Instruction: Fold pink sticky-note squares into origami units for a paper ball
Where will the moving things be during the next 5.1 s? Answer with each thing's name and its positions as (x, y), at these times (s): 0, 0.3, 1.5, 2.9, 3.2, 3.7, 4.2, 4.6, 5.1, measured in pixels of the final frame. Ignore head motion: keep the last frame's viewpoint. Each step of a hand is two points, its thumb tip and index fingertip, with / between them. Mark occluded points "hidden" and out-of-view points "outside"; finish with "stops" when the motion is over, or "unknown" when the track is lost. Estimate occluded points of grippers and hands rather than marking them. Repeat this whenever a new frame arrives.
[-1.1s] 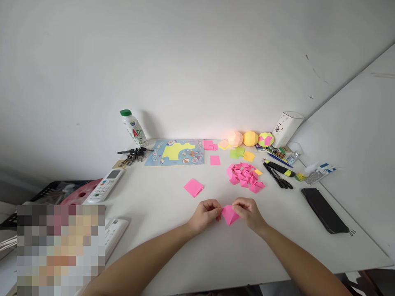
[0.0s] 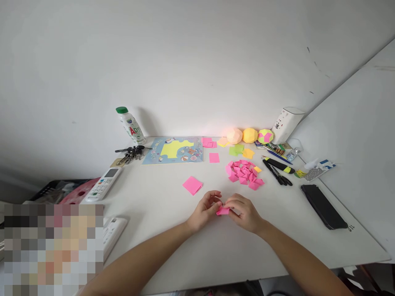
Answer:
left hand: (220, 202)/(222, 199) (220, 202)/(222, 204) (223, 210)/(224, 203) (224, 208)/(225, 203) (224, 209)/(226, 204) (224, 208)/(226, 206) stops
right hand: (229, 207)/(224, 210) (227, 208)/(222, 205) (227, 207)/(224, 202) (227, 206)/(223, 206) (227, 207)/(223, 207) (226, 207)/(224, 209) (226, 207)/(224, 209) (226, 207)/(222, 208) (227, 207)/(221, 206)

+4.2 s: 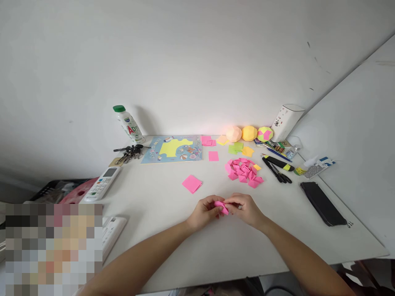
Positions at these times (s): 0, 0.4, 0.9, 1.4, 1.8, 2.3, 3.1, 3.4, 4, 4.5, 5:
pink origami paper: (222, 206) (222, 205) (222, 203) (221, 204) (220, 205) (221, 204) (222, 207) (222, 207) (223, 208) (223, 211) (230, 193)
left hand: (223, 207)/(225, 204) (224, 205)/(223, 203) (223, 204)/(224, 206) (222, 202)/(221, 207) (222, 202)/(220, 207) (223, 202)/(224, 206) (223, 202)/(221, 208) (223, 203)/(221, 208) (223, 204)/(221, 209) (223, 205)/(221, 212) (217, 198)/(219, 206)
right hand: (226, 205)/(223, 207) (225, 205)/(222, 206) (226, 205)/(221, 204) (225, 205)/(223, 207) (226, 206)/(225, 208) (224, 204)/(225, 208) (225, 204)/(225, 208) (224, 204)/(226, 210) (225, 204)/(226, 211) (228, 206)/(230, 214) (238, 194)/(237, 200)

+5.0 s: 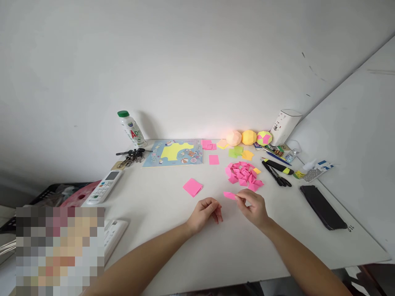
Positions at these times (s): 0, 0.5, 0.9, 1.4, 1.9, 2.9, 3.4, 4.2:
pink origami paper: (230, 196) (220, 202) (218, 202) (218, 204) (218, 205) (219, 206) (219, 205) (222, 203)
right hand: (238, 197)/(237, 203) (231, 205)/(223, 202) (229, 207)/(222, 203) (227, 210)/(221, 205) (226, 213)/(221, 207) (226, 214)/(222, 212) (227, 210)/(222, 208) (228, 205)/(226, 207)

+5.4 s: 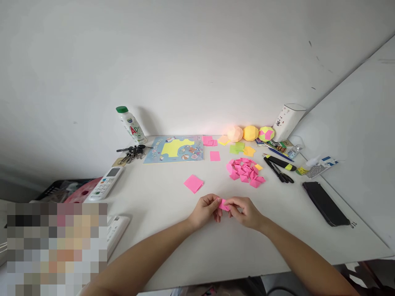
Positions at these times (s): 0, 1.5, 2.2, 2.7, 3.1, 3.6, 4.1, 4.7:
left hand: (221, 197)/(221, 205) (225, 202)/(223, 211) (224, 199)/(224, 207) (226, 202)/(230, 204) (227, 207)/(231, 205) (227, 207)/(228, 200) (228, 207)/(229, 209) (227, 207)/(228, 212)

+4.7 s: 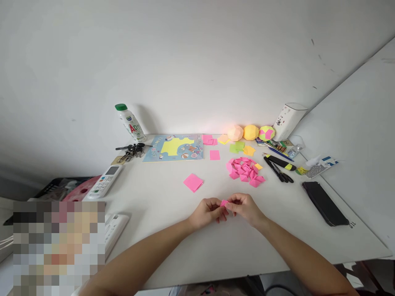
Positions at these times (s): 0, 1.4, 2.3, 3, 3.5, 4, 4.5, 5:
left hand: (226, 206)/(227, 212) (225, 205)/(221, 211) (224, 204)/(221, 210) (224, 203)/(218, 208) (224, 203)/(218, 208) (221, 199)/(221, 205) (221, 199)/(220, 202) (223, 201)/(224, 201)

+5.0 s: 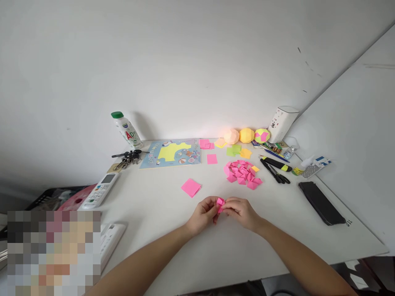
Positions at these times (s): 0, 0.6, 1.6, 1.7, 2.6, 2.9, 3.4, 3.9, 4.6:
left hand: (220, 205)/(222, 204) (223, 210)/(227, 201) (223, 210)/(224, 200) (224, 211)/(223, 200) (224, 209)/(220, 214) stops
right hand: (224, 210)/(220, 212) (224, 208)/(223, 208) (223, 212)/(224, 199) (223, 211)/(224, 200) (224, 210)/(227, 203) (226, 204)/(231, 198) (224, 207)/(228, 201) stops

